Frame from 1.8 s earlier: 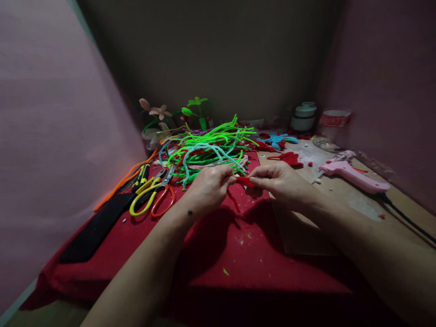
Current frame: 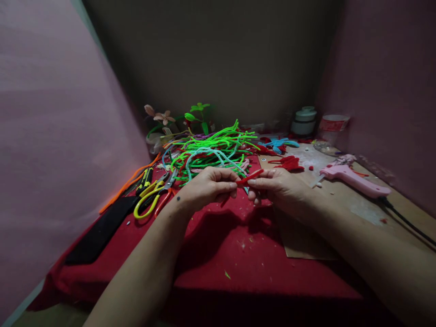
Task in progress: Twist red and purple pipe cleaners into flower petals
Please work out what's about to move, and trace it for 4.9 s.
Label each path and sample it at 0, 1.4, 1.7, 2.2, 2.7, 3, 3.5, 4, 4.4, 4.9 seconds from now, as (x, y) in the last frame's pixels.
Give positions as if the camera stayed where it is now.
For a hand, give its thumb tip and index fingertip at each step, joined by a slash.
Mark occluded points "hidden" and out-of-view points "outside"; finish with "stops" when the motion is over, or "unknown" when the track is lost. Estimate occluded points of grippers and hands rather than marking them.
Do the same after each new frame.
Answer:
red and pale purple pipe cleaner flower piece: (247, 180) (244, 189) (245, 190) (247, 188) (249, 180) (246, 181) (244, 180) (249, 179) (250, 176) (242, 179)
left hand: (239, 188)/(241, 187) (243, 199)/(242, 198) (243, 195)/(242, 196) (242, 184)/(242, 188) (242, 186)/(244, 182) (248, 180)/(244, 191) (244, 183)/(242, 185) (226, 165)/(227, 162) (252, 176)/(254, 175) (246, 175)/(242, 178)
right hand: (249, 184)/(245, 187) (247, 194)/(248, 197) (247, 193)/(248, 196) (250, 186)/(253, 195) (252, 178)/(256, 184) (248, 183)/(249, 192) (244, 187)/(251, 194) (250, 177)/(256, 182) (249, 178)/(253, 184) (248, 189)/(247, 188)

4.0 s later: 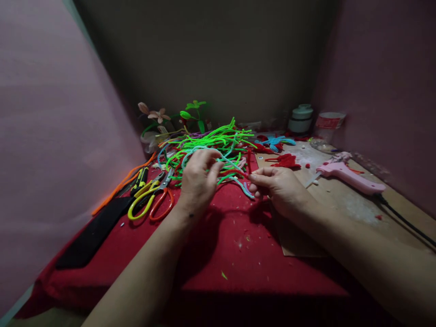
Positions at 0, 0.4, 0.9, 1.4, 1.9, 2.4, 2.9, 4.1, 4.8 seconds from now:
red and pale purple pipe cleaner flower piece: (245, 178) (246, 174) (238, 178) (239, 176) (242, 174) (242, 174) (242, 177) (245, 189) (241, 181)
left hand: (222, 164)/(223, 161) (248, 175)/(250, 173) (242, 174)/(238, 177) (244, 176)/(242, 178) (245, 181)/(242, 182) (244, 177)/(240, 182) (243, 179)/(243, 175) (244, 187)/(238, 194) (245, 184)/(247, 186)
right hand: (246, 176)/(252, 181) (245, 177)/(249, 183) (245, 188)/(243, 187) (244, 190)/(244, 186) (242, 186)/(241, 187) (242, 188)/(241, 190) (243, 185)/(243, 186) (249, 190)/(248, 199) (247, 188)/(249, 191)

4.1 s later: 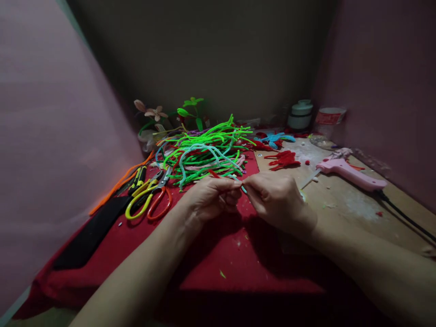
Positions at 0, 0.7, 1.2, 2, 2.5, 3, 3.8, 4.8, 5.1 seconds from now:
red and pale purple pipe cleaner flower piece: (243, 187) (239, 179) (244, 179) (239, 179) (238, 184) (241, 186) stops
left hand: (242, 185)/(235, 192) (243, 182)/(245, 184) (242, 185)/(244, 186) (236, 182)/(235, 188) (236, 184)/(233, 191) (235, 185)/(234, 190) (240, 185)/(239, 187) stops
right hand: (248, 188)/(246, 197) (245, 186)/(247, 189) (244, 187)/(245, 192) (241, 185)/(240, 180) (240, 187)/(233, 184) (244, 189)/(242, 191) (241, 197)/(252, 203) (239, 192)/(242, 195) (238, 197)/(242, 199)

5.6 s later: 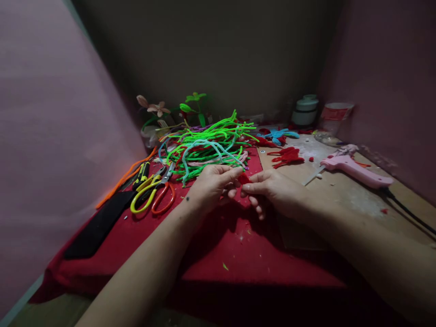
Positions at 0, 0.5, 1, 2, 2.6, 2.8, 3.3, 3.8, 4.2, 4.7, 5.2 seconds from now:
red and pale purple pipe cleaner flower piece: (244, 180) (245, 186) (241, 188) (245, 182) (241, 186) (240, 189) (238, 192) (247, 176) stops
left hand: (243, 169)/(240, 182) (245, 177)/(244, 177) (242, 182)/(241, 187) (244, 175)/(238, 183) (239, 176)/(234, 184) (242, 177)/(234, 184) (243, 172)/(239, 183) (246, 184)/(242, 193) (248, 187)/(245, 186) (251, 173)/(247, 177) (247, 179)/(249, 181)
right hand: (243, 191)/(246, 196) (240, 186)/(251, 203) (241, 194)/(244, 202) (243, 191)/(248, 195) (241, 196)/(252, 196) (241, 180)/(241, 190) (242, 187)/(250, 195) (247, 175)/(253, 178) (248, 177)/(253, 177) (248, 179)/(255, 176) (249, 181)/(252, 180)

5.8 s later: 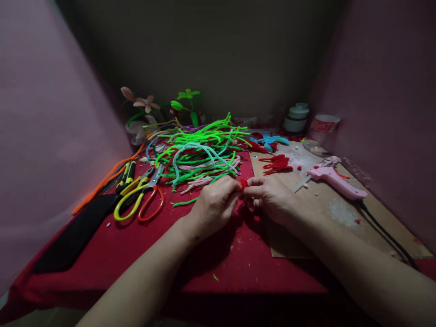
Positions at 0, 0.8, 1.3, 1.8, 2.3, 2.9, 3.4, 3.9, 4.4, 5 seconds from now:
left hand: (238, 192)/(241, 197) (242, 194)/(241, 199) (247, 197)/(241, 192) (240, 195)/(242, 197) (249, 194)/(245, 194) (242, 194)/(243, 206) (249, 195)/(247, 205) (239, 189)/(238, 193) (240, 191)/(239, 191) (237, 192)/(238, 191)
right hand: (242, 196)/(246, 194) (245, 194)/(249, 193) (242, 193)/(246, 195) (244, 187)/(246, 186) (243, 187)/(247, 188) (240, 184)/(245, 189) (246, 177)/(249, 183) (243, 184)/(248, 188) (240, 184)/(249, 186) (240, 188)/(247, 191)

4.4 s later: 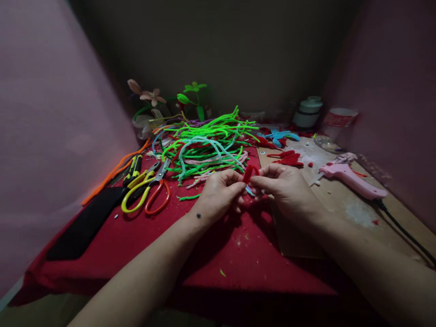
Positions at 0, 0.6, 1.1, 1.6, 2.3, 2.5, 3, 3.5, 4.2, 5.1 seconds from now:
right hand: (249, 179)/(259, 181) (249, 182)/(256, 186) (250, 178)/(257, 183) (250, 177)/(256, 185) (252, 186)/(256, 189) (253, 186)/(255, 187) (253, 185)/(254, 186) (253, 187)/(253, 187) (253, 188)/(254, 193) (256, 168)/(264, 178)

